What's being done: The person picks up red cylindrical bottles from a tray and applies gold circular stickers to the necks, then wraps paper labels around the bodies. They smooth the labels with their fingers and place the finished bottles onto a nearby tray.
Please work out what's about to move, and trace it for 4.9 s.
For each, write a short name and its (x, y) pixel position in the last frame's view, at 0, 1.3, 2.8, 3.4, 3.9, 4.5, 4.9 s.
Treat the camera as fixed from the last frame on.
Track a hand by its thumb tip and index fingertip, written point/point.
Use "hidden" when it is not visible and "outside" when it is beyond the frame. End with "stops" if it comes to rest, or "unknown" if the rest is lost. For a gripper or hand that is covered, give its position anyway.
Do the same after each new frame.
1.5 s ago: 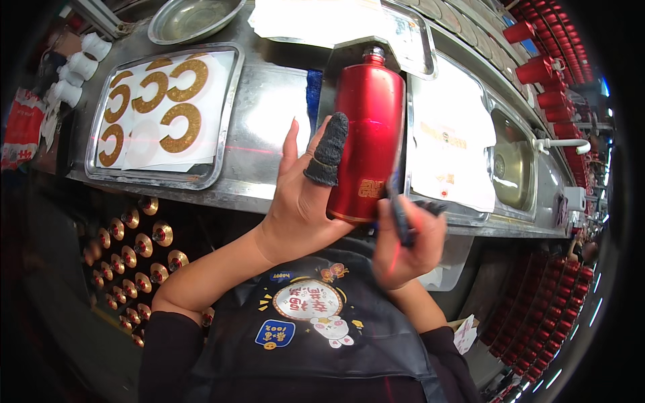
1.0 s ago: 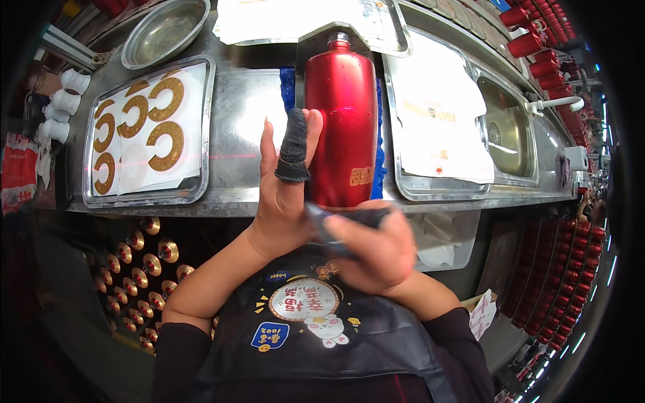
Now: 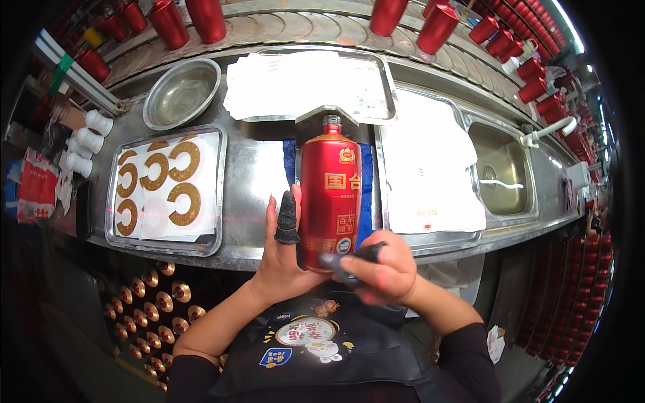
red bottle with gold lettering: (331, 196) (329, 203) outside (273, 373) hidden hidden hidden
plain red bottle: hidden hidden hidden hidden outside outside (249, 7)
dark blue scraper: (340, 268) (417, 209) hidden hidden (387, 252) (424, 221) (403, 219)
left hand: (341, 271)/(301, 195) (310, 119)/(306, 138) outside (275, 373)/(278, 378) (165, 327)/(161, 320) outside outside
right hand: (342, 258)/(340, 258) (430, 195)/(426, 183) (253, 251)/(211, 232) (280, 238)/(244, 226) (360, 227)/(344, 230) (441, 211)/(434, 200) (417, 204)/(407, 195)

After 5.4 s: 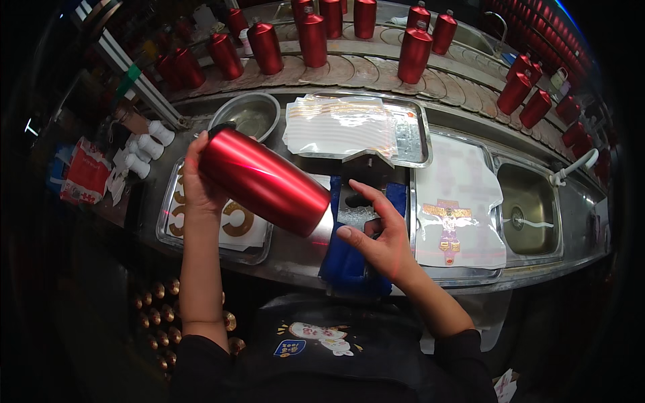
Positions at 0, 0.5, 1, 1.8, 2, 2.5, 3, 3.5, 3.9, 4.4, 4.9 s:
plain red bottle: (265, 181) (307, 210) (299, 210) stops
dark blue scraper: (375, 229) hidden hidden hidden hidden hidden hidden hidden (408, 291) hidden hidden
gold C-shaped sticker: (215, 185) (215, 185) (215, 185) (215, 185) (215, 185) (213, 184) (206, 184) (242, 142) (370, 215) (322, 241) (320, 214)
left hand: (200, 133)/(237, 131) (325, 224)/(325, 182) (316, 266)/(304, 184) (216, 215)/(194, 206) (216, 215)/(194, 204) (212, 204)/(193, 200) (194, 196)/(187, 194) (218, 129)/(210, 124) (354, 219)/(344, 177) (300, 252)/(289, 235) (269, 226)/(251, 197)
right hand: (341, 235)/(356, 187) (313, 248)/(322, 199) (336, 261)/(344, 213) (378, 224)/(383, 190) (377, 226)/(381, 191) (378, 225)/(381, 191) (378, 231)/(372, 206) (365, 230)/(361, 210) (398, 243)/(369, 232) (349, 238)/(351, 209) (338, 189)/(342, 154)

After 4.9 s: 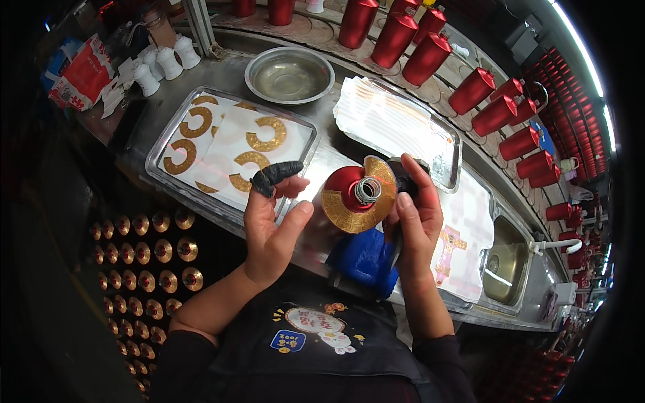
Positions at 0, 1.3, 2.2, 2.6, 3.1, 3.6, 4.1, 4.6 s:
gold C-shaped sticker: (361, 210) (361, 211) (356, 212) (354, 212) (355, 212) (355, 211) (354, 199) (349, 199)
left hand: (309, 206)/(296, 166) (343, 214)/(333, 162) (343, 220)/(327, 159) (343, 219)/(328, 160) (350, 226)/(335, 162) (333, 233)/(326, 185) (346, 246)/(337, 224) (359, 236)/(340, 196)
right hand: (397, 196)/(403, 159) (376, 210)/(395, 161) (371, 210)/(389, 158) (370, 209)/(387, 159) (365, 216)/(390, 160) (362, 217)/(392, 162) (372, 199)/(391, 155) (363, 189)/(370, 148)

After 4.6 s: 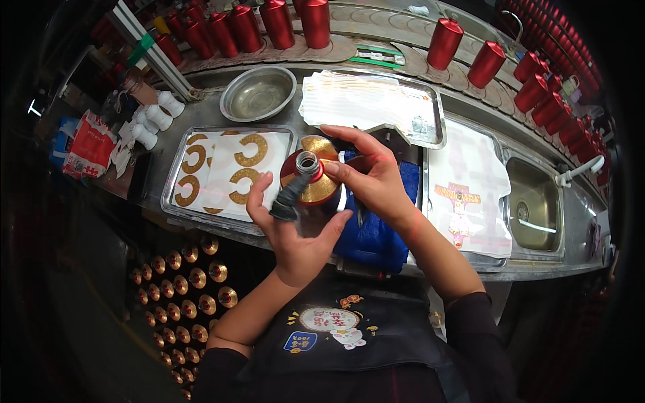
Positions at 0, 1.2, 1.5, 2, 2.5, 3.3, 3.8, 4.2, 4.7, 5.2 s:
plain red bottle: (311, 178) (316, 189) (315, 187) (315, 193) (315, 194) (315, 193) (314, 192) (316, 194) (318, 196) (323, 197)
dark blue scraper: hidden (368, 211) (371, 203) (376, 232) (375, 217) (373, 234) (368, 213) (361, 157) (368, 172) (331, 219)
gold C-shaped sticker: (319, 181) (318, 197) (317, 195) (320, 198) (321, 196) (320, 198) (318, 199) (320, 200) (321, 200) (325, 202)
left hand: (341, 213)/(303, 179) (326, 225)/(313, 160) (315, 214)/(313, 151) (319, 208)/(317, 163) (326, 209)/(317, 165) (325, 207)/(317, 162) (311, 217)/(305, 164) (315, 216)/(311, 167) (314, 210)/(314, 170) (332, 234)/(312, 166)
right hand: (328, 168)/(325, 130) (336, 177)/(337, 130) (348, 163)/(352, 127) (335, 202)/(335, 170) (331, 177)/(330, 168) (340, 194)/(335, 176) (362, 209)/(369, 180) (353, 158)/(361, 144) (358, 172)/(366, 158) (341, 249)/(320, 235)

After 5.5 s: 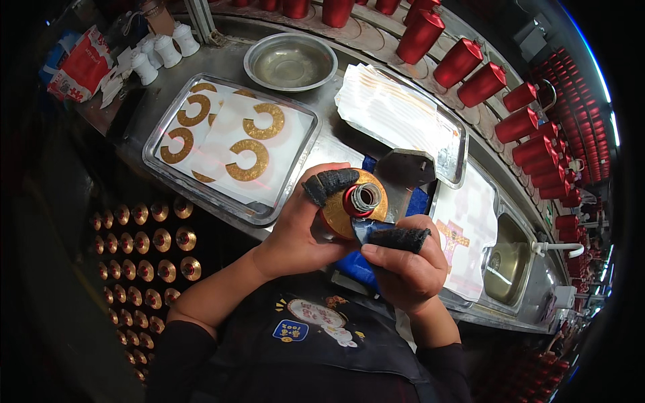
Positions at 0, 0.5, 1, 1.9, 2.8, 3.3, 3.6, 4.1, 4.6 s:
dark blue scraper: (371, 233) (362, 235) (367, 232) (360, 235) (344, 261) (385, 186) (396, 206) (380, 149) (376, 161)
gold C-shaped sticker: (354, 211) (353, 209) (355, 209) (356, 210) (346, 209) (338, 214) (341, 209) (355, 209) (352, 214)
left hand: (353, 241)/(347, 175) (364, 233)/(337, 185) (362, 237)/(353, 175) (361, 245)/(350, 178) (347, 237)/(320, 179) (319, 254)/(333, 174) (341, 259)/(339, 169) (342, 253)/(357, 165) (349, 258)/(334, 158)
right hand: (366, 255)/(362, 247) (362, 259)/(355, 247) (364, 247)/(367, 242) (356, 252)/(360, 245) (353, 269)/(358, 259) (372, 186)/(381, 172) (389, 191)/(398, 177) (370, 150)/(376, 140) (352, 146)/(356, 134)

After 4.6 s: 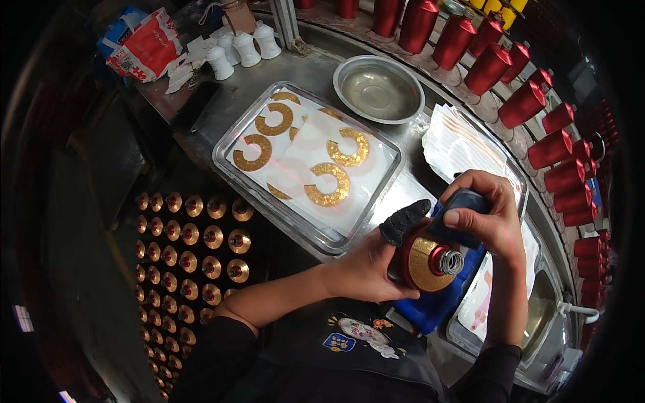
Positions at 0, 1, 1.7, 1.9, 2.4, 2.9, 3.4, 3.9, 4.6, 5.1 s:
plain red bottle: (428, 259) (430, 253) (451, 292) (447, 290) (452, 273) (454, 267) (454, 267) (454, 267) (454, 267) (450, 274)
dark blue scraper: (459, 220) (412, 305) hidden hidden hidden hidden hidden hidden (423, 357) (426, 360)
gold C-shaped sticker: (431, 264) (435, 258) (483, 251) (480, 253) (483, 235) (484, 232) (484, 232) hidden hidden hidden
thin gold label strip: hidden hidden hidden hidden hidden hidden hidden (487, 305) (419, 313) (419, 318)
left hand: (412, 295)/(424, 209) (424, 283)/(419, 223) (471, 291)/(451, 235) (470, 288)/(449, 241) (466, 241)/(441, 210) (423, 116)/(408, 101) (502, 164)/(500, 146) (472, 294)/(494, 252) (405, 301)/(403, 286) (403, 310)/(428, 268)
right hand: (442, 202)/(446, 190) (411, 314)/(409, 313) (416, 343)/(462, 292) (406, 342)/(462, 293) (421, 328)/(461, 281) (463, 299)/(481, 271) (523, 225)/(533, 193) (495, 315)/(492, 317) (430, 322)/(432, 326) (432, 326)/(433, 329)

